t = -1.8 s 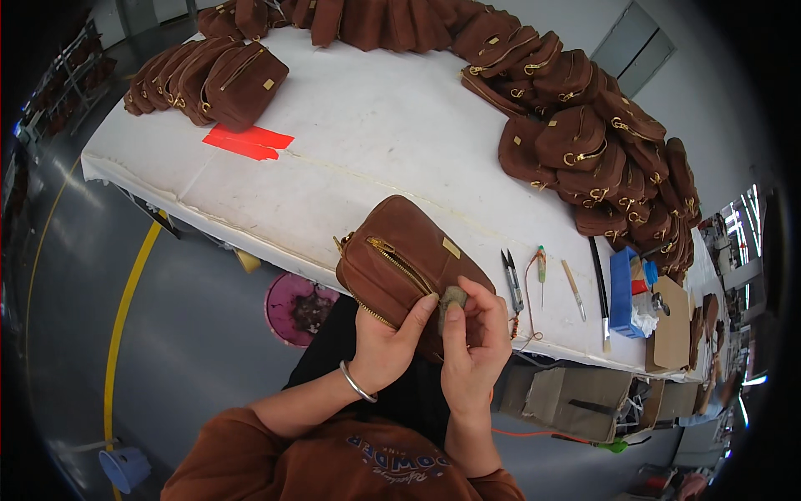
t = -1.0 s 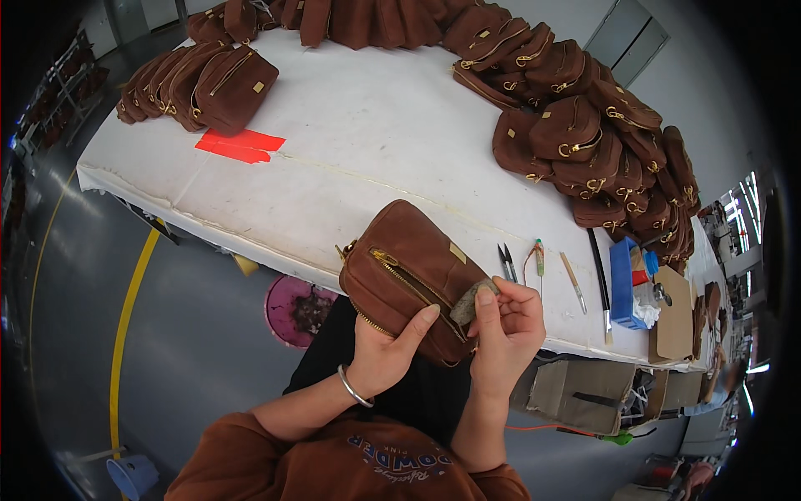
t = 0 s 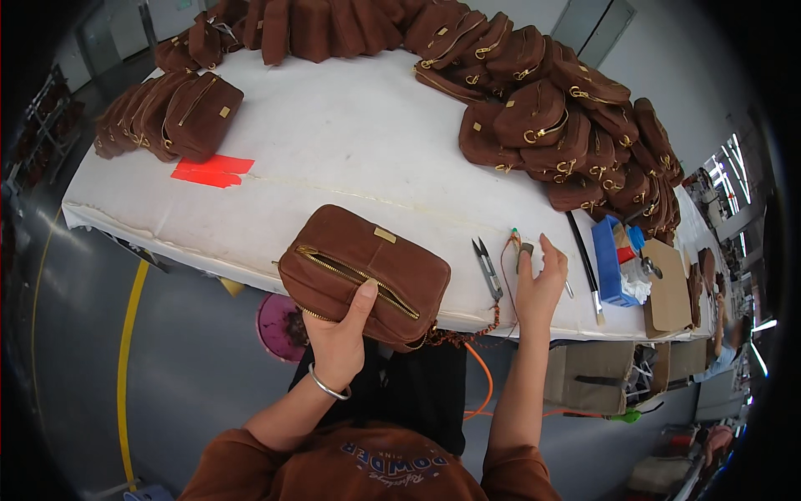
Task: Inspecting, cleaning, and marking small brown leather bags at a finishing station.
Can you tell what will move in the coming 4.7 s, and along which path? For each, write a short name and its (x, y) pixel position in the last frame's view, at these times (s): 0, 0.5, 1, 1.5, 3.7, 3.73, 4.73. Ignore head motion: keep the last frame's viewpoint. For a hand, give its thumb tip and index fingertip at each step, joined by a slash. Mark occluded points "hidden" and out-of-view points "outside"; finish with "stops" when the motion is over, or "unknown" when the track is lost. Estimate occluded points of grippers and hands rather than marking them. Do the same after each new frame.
brown leather zip bag: (365, 276) (370, 275) (370, 273) (371, 274) (376, 275) (377, 274) (389, 307)
metal thread snips: (487, 268) (486, 248) (437, 311) (424, 314) (428, 303) (435, 302) hidden
left hand: (371, 287)/(353, 261) (383, 294)/(365, 270) (400, 300)/(387, 281) (404, 308)/(393, 286) (404, 302)/(397, 286) (403, 302)/(394, 283) (366, 306)/(376, 269)
right hand: (529, 253)/(539, 242) (494, 254)/(496, 239) (428, 317)/(432, 280) (420, 316)/(422, 285) (428, 313)/(422, 289) (433, 309)/(428, 285) (467, 272)/(473, 261)

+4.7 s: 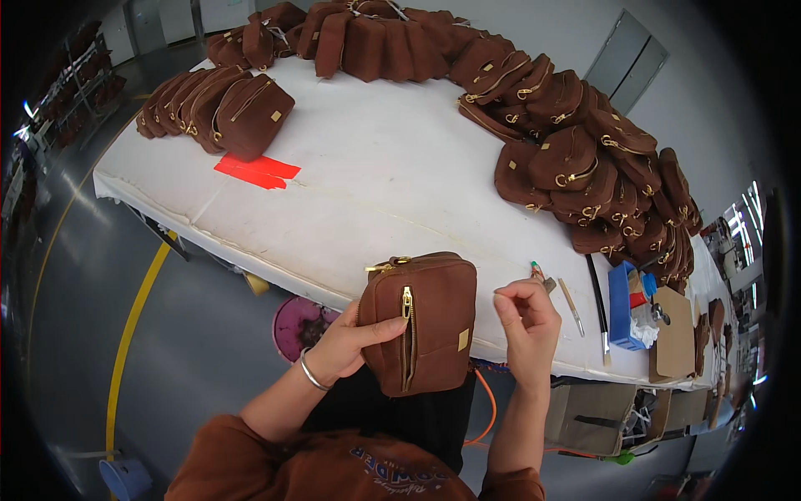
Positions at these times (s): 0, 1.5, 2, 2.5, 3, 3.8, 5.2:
brown leather zip bag: (421, 323) (440, 281) (462, 286) (433, 269) (427, 275) (442, 300) (446, 301)
left hand: (400, 320)/(412, 287) (375, 281)/(435, 247) (414, 339)/(465, 271) (424, 350)/(455, 288) (416, 347)/(445, 294) (428, 319)/(445, 270) (408, 286)/(422, 267)
right hand: (494, 300)/(501, 291) (445, 292)/(507, 219) (503, 308)/(517, 231) (480, 286)/(490, 255) (468, 300)/(478, 276) (466, 319)/(484, 276) (473, 336)/(506, 273)

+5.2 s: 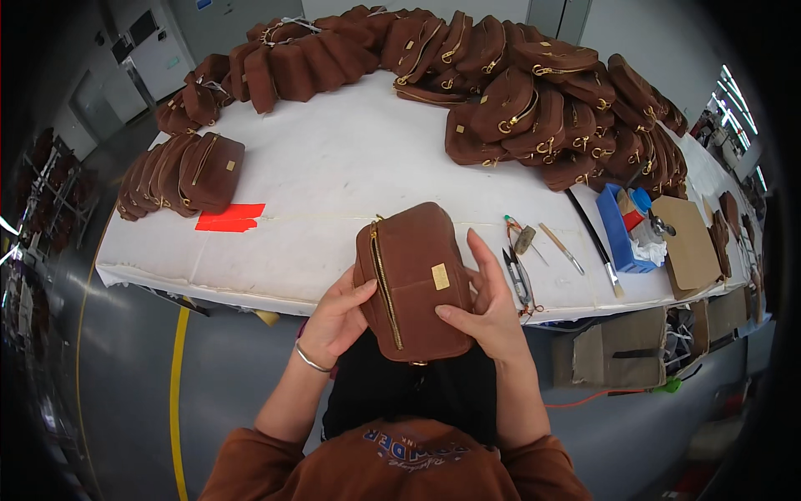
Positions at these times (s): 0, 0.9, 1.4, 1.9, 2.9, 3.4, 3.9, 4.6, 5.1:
brown leather zip bag: (414, 283) (425, 255) (372, 244) (232, 171) stops
brown leather zip bag: (554, 58) (554, 58) (554, 58) (554, 58) (574, 56) (512, 11) (399, 247) (410, 276) (413, 269)
left hand: (373, 280)/(387, 258) (345, 234)/(377, 229) (363, 235)/(367, 219) (224, 147)/(214, 156) (564, 72)/(557, 56) (470, 12)/(464, 5) (371, 246)/(382, 228) (381, 299)/(384, 267) (375, 295)/(371, 238)
right hand: (442, 310)/(466, 238) (461, 292)/(507, 218) (454, 256)/(457, 240) (436, 273)/(441, 251) (405, 285)/(421, 301) (414, 283)/(415, 286) (406, 282)/(416, 230) (420, 232)/(417, 196) (383, 285)/(380, 275)

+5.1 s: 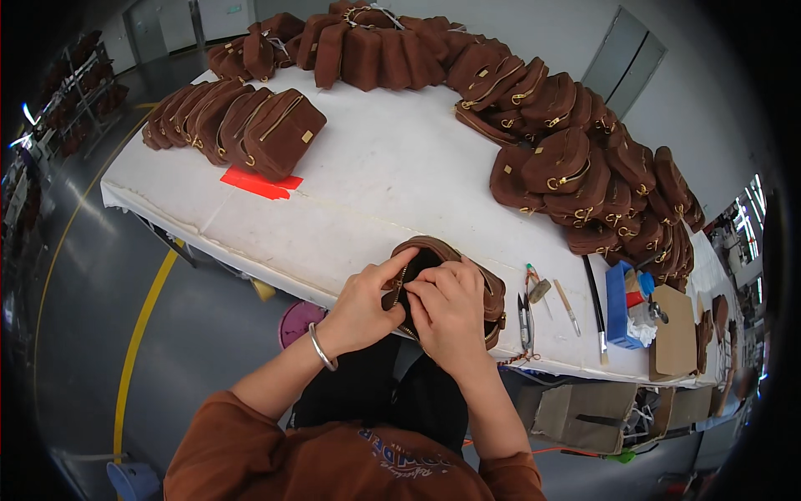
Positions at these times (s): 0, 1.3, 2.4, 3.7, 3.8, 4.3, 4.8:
brown leather zip bag: (444, 291) (437, 283) (429, 290) (434, 315) (435, 316) (439, 319) (444, 321)
left hand: (398, 304)/(411, 249) (371, 246)/(394, 253) (413, 283)/(400, 276) (415, 301)/(412, 289) (415, 296)/(409, 288) (417, 308)/(408, 307) (416, 316)/(416, 309)
right hand: (414, 298)/(416, 288) (566, 348)/(568, 344) (450, 295)/(456, 276) (443, 293)/(442, 284) (443, 295)/(441, 286) (439, 304)/(438, 296) (431, 314)/(429, 308)

